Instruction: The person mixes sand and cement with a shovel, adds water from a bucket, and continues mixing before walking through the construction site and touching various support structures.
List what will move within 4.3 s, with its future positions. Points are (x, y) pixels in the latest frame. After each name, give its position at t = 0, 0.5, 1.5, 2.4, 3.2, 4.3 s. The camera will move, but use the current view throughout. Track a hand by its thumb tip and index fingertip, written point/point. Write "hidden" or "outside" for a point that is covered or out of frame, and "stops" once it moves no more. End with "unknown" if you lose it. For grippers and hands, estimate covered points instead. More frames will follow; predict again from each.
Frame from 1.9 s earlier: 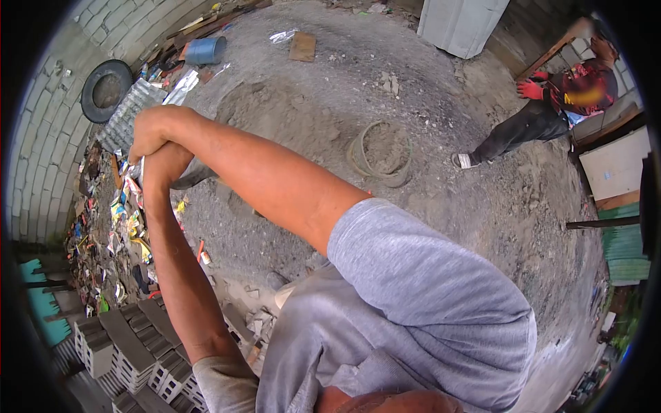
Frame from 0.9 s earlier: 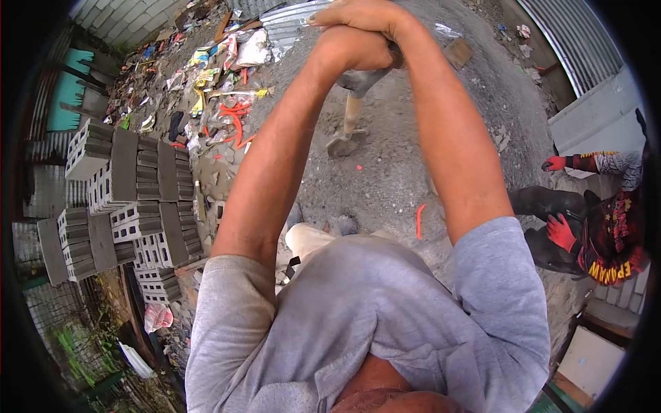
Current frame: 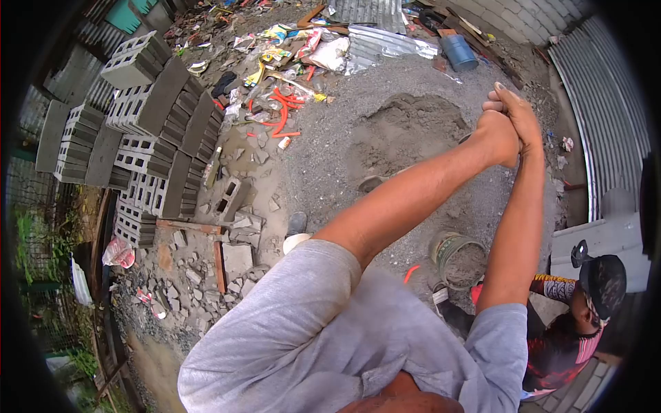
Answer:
shovel with wooden shaft and D-grip: (398, 173) (427, 179) (488, 193) (496, 204) (505, 217) (491, 184)
left hand: (503, 153)/(503, 146) (495, 137)/(490, 128) (501, 144)/(505, 131) (500, 147)/(497, 140) (505, 163)/(500, 156) (522, 119)/(518, 94)
right hand: (497, 82)/(491, 93) (488, 67)/(482, 78) (486, 82)/(485, 89) (489, 89)/(487, 93) (496, 97)/(490, 105) (472, 246)/(472, 247)

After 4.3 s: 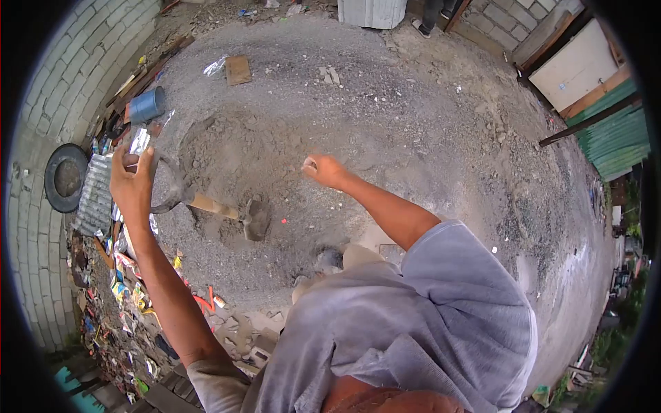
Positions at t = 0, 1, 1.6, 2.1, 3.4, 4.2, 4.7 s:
shovel with wooden shaft and D-grip: (207, 204) (181, 225) (181, 231) (212, 198) stops
left hand: (149, 147)/(130, 143) (140, 181)/(141, 181) (182, 165)/(176, 184) (357, 101)/(346, 104) (457, 46)/(448, 46) (472, 40)/(466, 40) (474, 43)/(467, 44)
right hand: (305, 167)/(308, 164) (429, 209)/(432, 214) (441, 131)/(442, 136) (463, 148)/(464, 155) (510, 103)/(509, 104) (510, 80)/(510, 81) (516, 94)/(515, 95)

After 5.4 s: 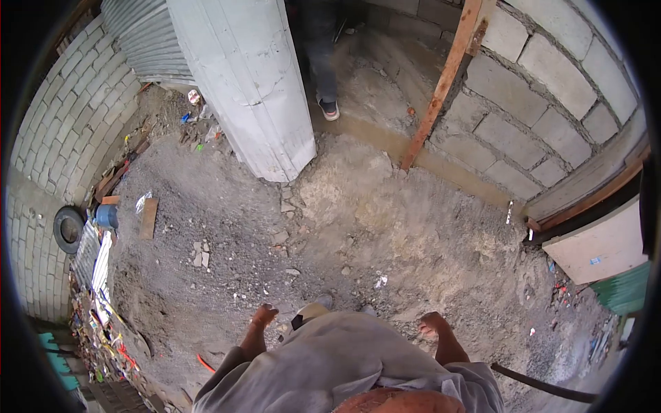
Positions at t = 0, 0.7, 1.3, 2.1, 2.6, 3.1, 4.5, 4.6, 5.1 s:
left hand: (277, 309)/(271, 305) (252, 319)/(248, 317) (296, 295)/(285, 290) (302, 324)/(286, 319) (305, 323)/(287, 316) (250, 60)/(226, 55) outside stops
right hand: (419, 318)/(416, 321) (394, 297)/(395, 302) (432, 295)/(430, 297) (433, 294)/(432, 298) (424, 244)/(423, 247) (402, 187)/(400, 193) outside outside outside

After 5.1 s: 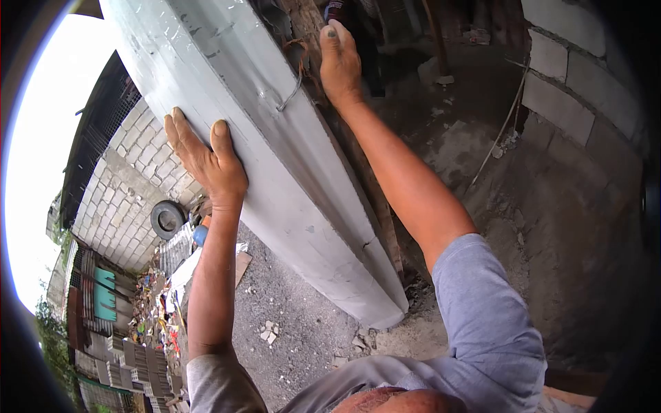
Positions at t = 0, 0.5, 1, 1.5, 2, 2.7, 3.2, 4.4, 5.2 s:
left hand: (222, 120)/(176, 111) (226, 126)/(177, 114) (225, 163)/(180, 146) (295, 412)/(302, 402) (266, 394)/(265, 389) outside (325, 402)/(321, 393) outside outside
right hand: (330, 29)/(334, 21) (456, 203)/(448, 201) (443, 350)/(447, 351) outside unknown

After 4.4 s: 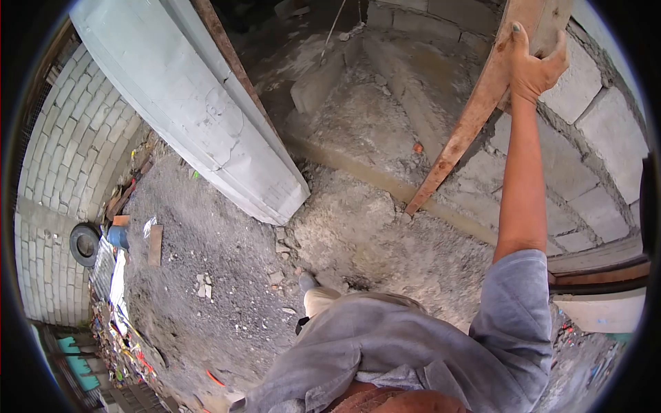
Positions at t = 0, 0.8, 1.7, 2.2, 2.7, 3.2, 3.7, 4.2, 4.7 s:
left hand: (297, 331)/(290, 329) (304, 319)/(300, 318) (301, 320)/(292, 317) (299, 322)/(295, 319) (297, 315)/(292, 314) (303, 323)/(303, 322) (307, 329)/(305, 326) (307, 329)/(305, 325) (309, 337)/(308, 331)
right hand: (507, 22)/(557, 30) (506, 22)/(555, 30) (521, 27)/(561, 34) (504, 21)/(553, 28) (505, 20)/(552, 29) (506, 20)/(554, 31) (521, 28)/(559, 35) (522, 29)/(558, 32) (505, 22)/(540, 21)

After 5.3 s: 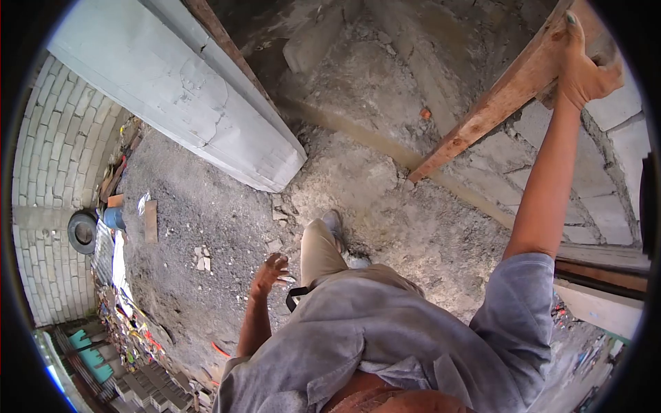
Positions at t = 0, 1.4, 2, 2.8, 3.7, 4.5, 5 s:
left hand: (275, 264)/(281, 254) (286, 55)/(276, 59) unknown

